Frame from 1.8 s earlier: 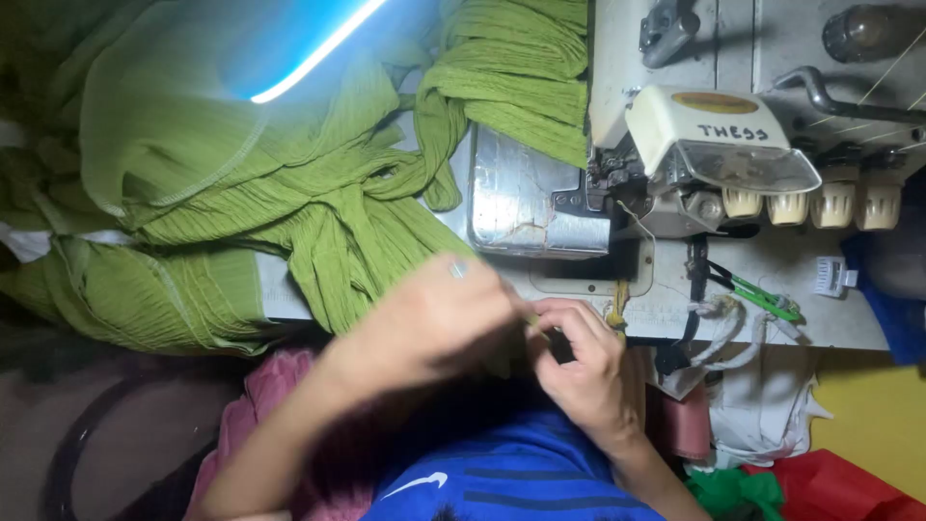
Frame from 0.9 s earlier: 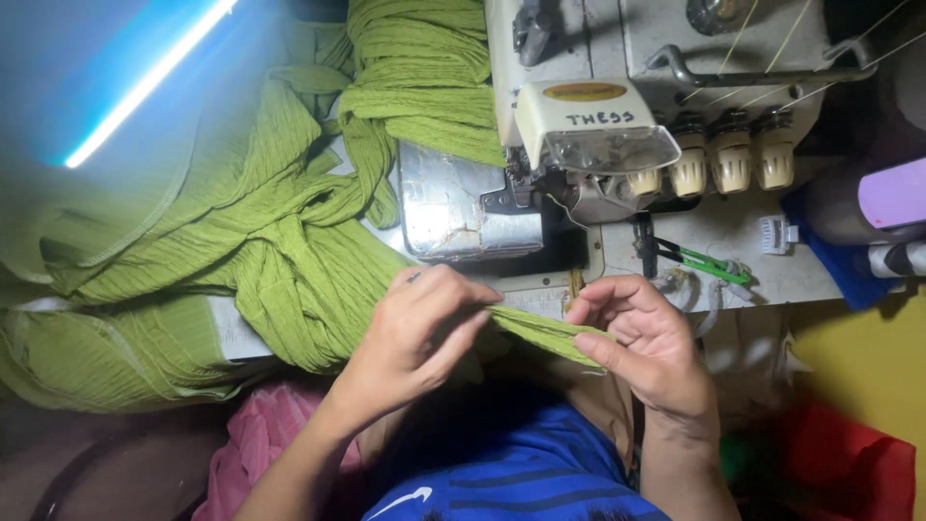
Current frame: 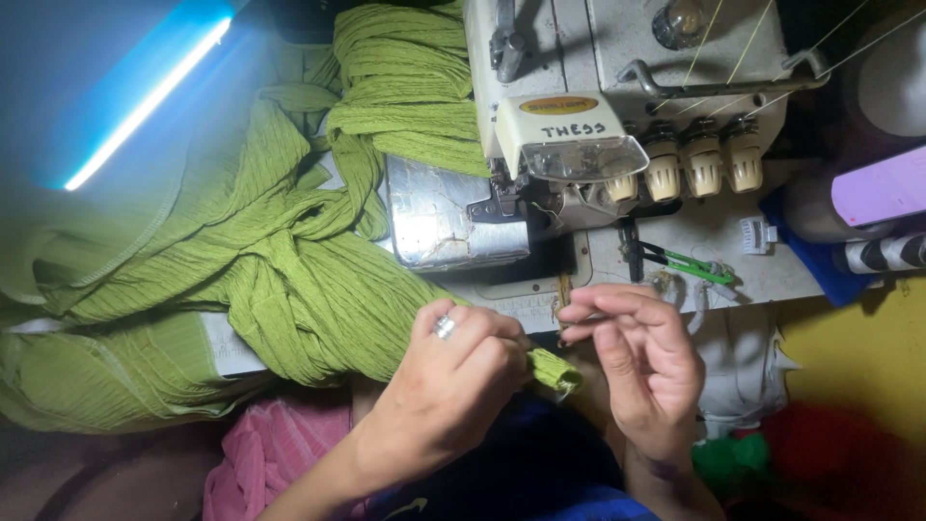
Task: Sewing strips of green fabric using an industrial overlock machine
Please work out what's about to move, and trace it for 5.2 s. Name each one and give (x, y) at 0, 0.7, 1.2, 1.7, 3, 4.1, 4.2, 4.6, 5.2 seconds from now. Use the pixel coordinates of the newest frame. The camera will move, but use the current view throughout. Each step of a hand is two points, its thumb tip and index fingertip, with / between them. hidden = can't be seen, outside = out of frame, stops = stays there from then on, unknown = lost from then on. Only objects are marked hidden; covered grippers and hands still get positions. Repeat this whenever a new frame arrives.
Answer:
green fabric strip: (544, 368) (507, 283) (439, 222) (418, 196) (426, 166) stops
green fabric strip: hidden hidden hidden hidden (485, 307) (526, 335) (534, 338) (512, 338) (425, 225)
left hand: (523, 365)/(520, 371) (510, 307)/(476, 302) (487, 260)/(499, 222) (488, 242)/(495, 208) (435, 306)/(417, 318) (501, 347)/(502, 349) (515, 351)/(511, 352) (519, 354)/(523, 321) (497, 256)/(510, 238)
right hand: (603, 330)/(596, 306) (535, 272)/(523, 270) (558, 228)/(550, 218) (546, 224)/(516, 214) (527, 353)/(519, 295) (533, 376)/(557, 313) (527, 392)/(546, 309) (534, 334)/(540, 330) (513, 219)/(527, 230)

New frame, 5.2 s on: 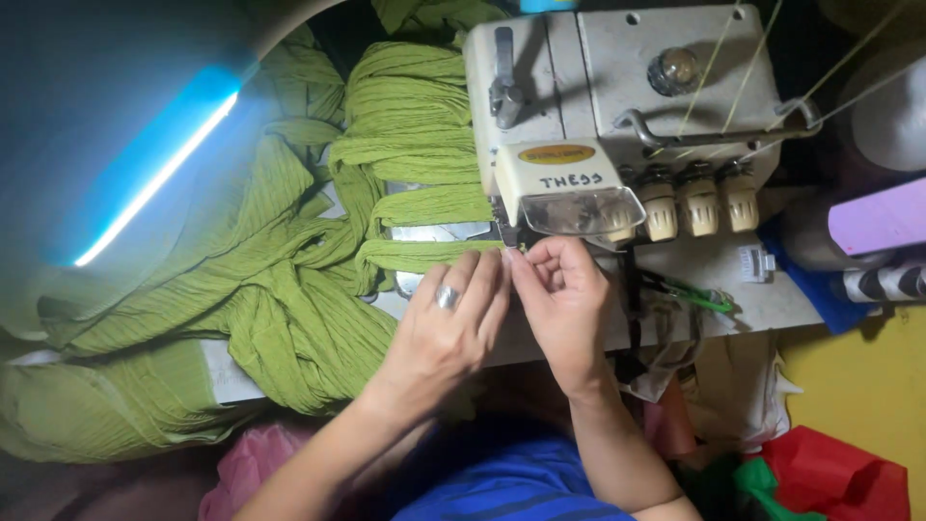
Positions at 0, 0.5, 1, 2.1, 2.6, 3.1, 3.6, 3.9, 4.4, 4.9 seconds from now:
green fabric strip: (427, 255) (421, 244) (430, 213) stops
green fabric strip: hidden hidden hidden (494, 339) (507, 333) (519, 343) (511, 350) (503, 353) (418, 281) (411, 246)
left hand: (498, 291)/(511, 273) (483, 298)/(496, 253) (301, 306)/(341, 286) (482, 377)/(476, 329) (493, 371)/(496, 361) (495, 356)/(492, 347) (496, 367)/(492, 371) (490, 374)/(494, 333) (505, 288)/(513, 268) (483, 302)/(499, 249)
right hand: (513, 252)/(527, 262) (535, 270)/(509, 256) (429, 380)/(448, 343) (504, 352)/(508, 343) (527, 335)/(549, 300) (527, 347)/(540, 312) (532, 414)/(540, 312) (526, 344)/(530, 358) (521, 252)/(531, 262) (554, 274)/(517, 255)

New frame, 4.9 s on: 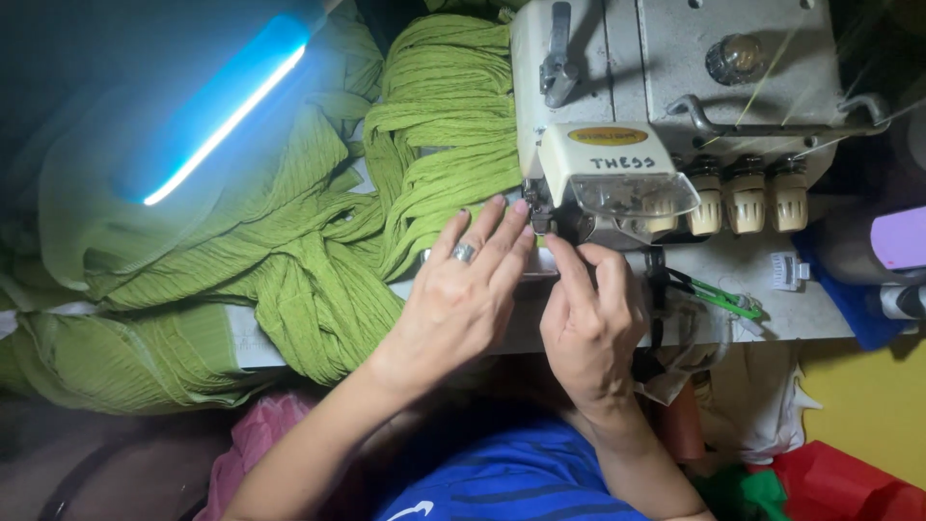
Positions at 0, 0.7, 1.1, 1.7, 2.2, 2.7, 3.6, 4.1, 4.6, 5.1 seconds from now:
green fabric strip: (438, 226) (463, 200) stops
green fabric strip: hidden (424, 354) (481, 370) (527, 359) (575, 364) (570, 375) (543, 358) (548, 366) (536, 376) (442, 269)
left hand: (510, 285)/(529, 233) (301, 321)/(332, 302) (417, 352)/(445, 318) (496, 391)/(501, 358) (561, 376)/(563, 370) (560, 381)/(557, 364) (553, 381)/(537, 346) (542, 375)/(526, 370) (545, 402)/(543, 352) (529, 285)/(545, 259)
right hand: (583, 262)/(548, 240) (427, 359)/(427, 354) (465, 344)/(462, 348) (558, 379)/(552, 344) (559, 377)/(556, 337) (532, 408)/(541, 338) (570, 359)/(564, 351) (560, 376)/(570, 374) (575, 363)/(577, 365) (539, 244)/(550, 249)

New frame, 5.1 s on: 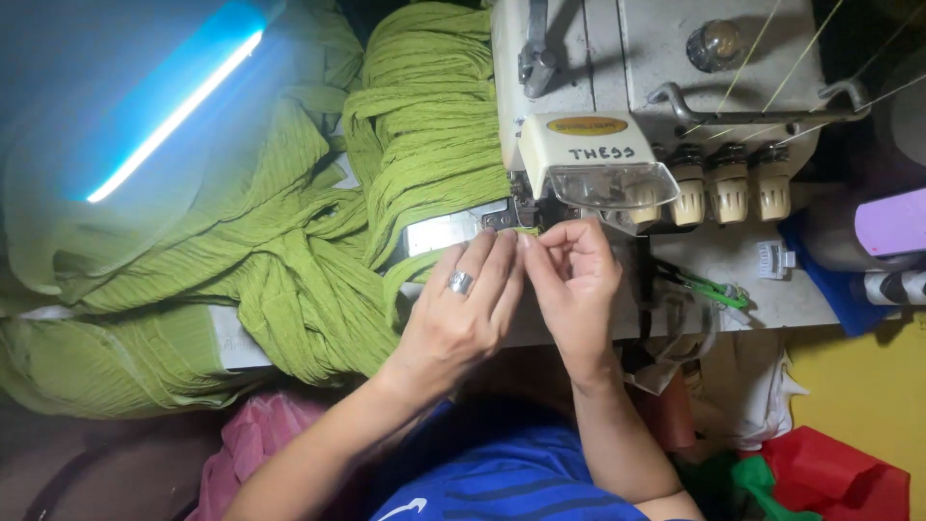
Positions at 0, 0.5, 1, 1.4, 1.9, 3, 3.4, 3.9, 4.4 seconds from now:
green fabric strip: (427, 263) (420, 237) (450, 189) stops
green fabric strip: hidden hidden hidden (487, 373) (567, 367) (561, 348) (525, 338) (442, 255) (426, 226)
left hand: (513, 278)/(529, 250) (503, 274)/(516, 239) (275, 186)/(297, 181) (455, 384)/(457, 330) (529, 386)/(545, 365) (536, 365)/(527, 357) (521, 360)/(479, 350) (522, 289)/(528, 262) (492, 266)/(524, 250)
right hand: (524, 236)/(535, 241) (555, 254)/(523, 242) (417, 376)/(446, 329) (471, 354)/(457, 358) (536, 331)/(519, 311) (560, 363)/(563, 364) (546, 332)/(549, 333) (544, 230)/(555, 234) (566, 253)/(531, 235)

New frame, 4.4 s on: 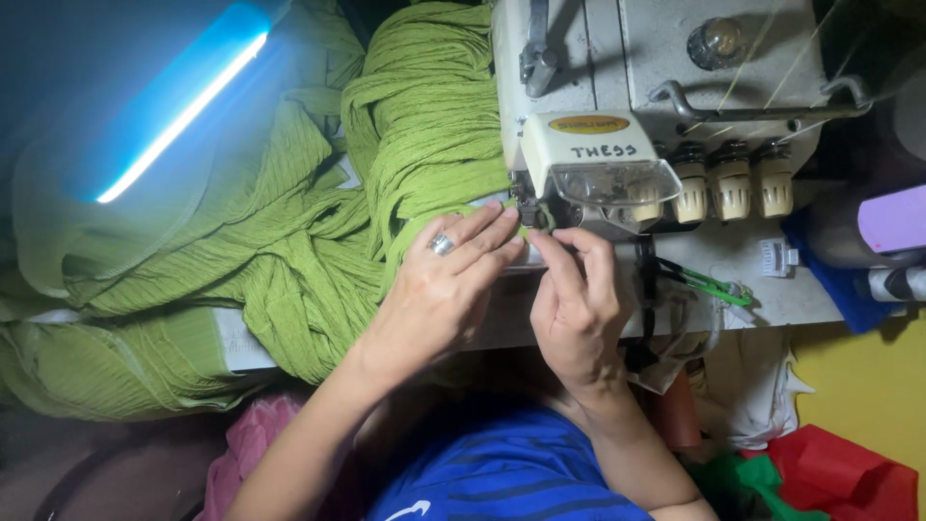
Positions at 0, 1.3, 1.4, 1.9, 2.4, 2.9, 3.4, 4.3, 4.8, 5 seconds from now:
green fabric strip: (427, 226) (450, 200) (450, 200) (450, 200) (450, 200) (450, 200) (450, 200) (450, 200) (450, 200) hidden
green fabric strip: hidden (403, 299) (435, 316) (505, 331) (601, 378) (597, 343) (604, 364) (545, 354) (442, 259) (455, 246)
left hand: (492, 264)/(524, 248) (297, 276)/(306, 251) (306, 275)/(313, 250) (619, 468)/(624, 404) (595, 395)/(576, 383) (575, 363)/(566, 360) (567, 380)/(580, 381) (544, 376)/(532, 349) (522, 281)/(532, 258) (501, 284)/(529, 246)
right hand: (566, 251)/(531, 233) (432, 351)/(413, 331) (509, 362)/(483, 340) (637, 386)/(624, 353) (648, 374)/(614, 347) (611, 358)/(626, 340) (628, 371)/(642, 367) (561, 347)/(567, 347) (537, 230)/(546, 234) (572, 256)/(556, 240)

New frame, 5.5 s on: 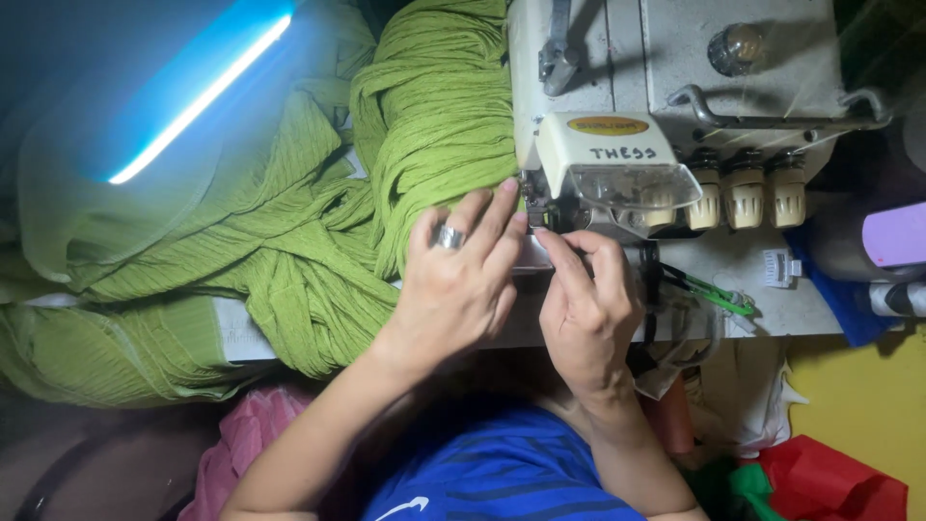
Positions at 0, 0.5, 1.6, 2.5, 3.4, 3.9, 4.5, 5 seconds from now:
green fabric strip: (431, 214) (462, 199) (462, 199) (462, 199) (462, 199) (462, 199) hidden hidden
green fabric strip: hidden hidden (560, 366) (538, 340) (535, 293) (450, 251) (417, 231) (453, 195)
left hand: (511, 265)/(527, 215) (196, 297)/(236, 270) (531, 413)/(531, 373) (519, 343)/(522, 338) (531, 316)/(519, 295) (520, 285)/(542, 255) (504, 265)/(526, 223) (266, 220)/(287, 196)
right hand: (570, 250)/(540, 230) (379, 367)/(407, 324) (572, 393)/(562, 344) (550, 359)/(555, 349) (557, 282)/(572, 289) (583, 233)/(581, 228) (568, 250)/(537, 233) (343, 322)/(360, 293)

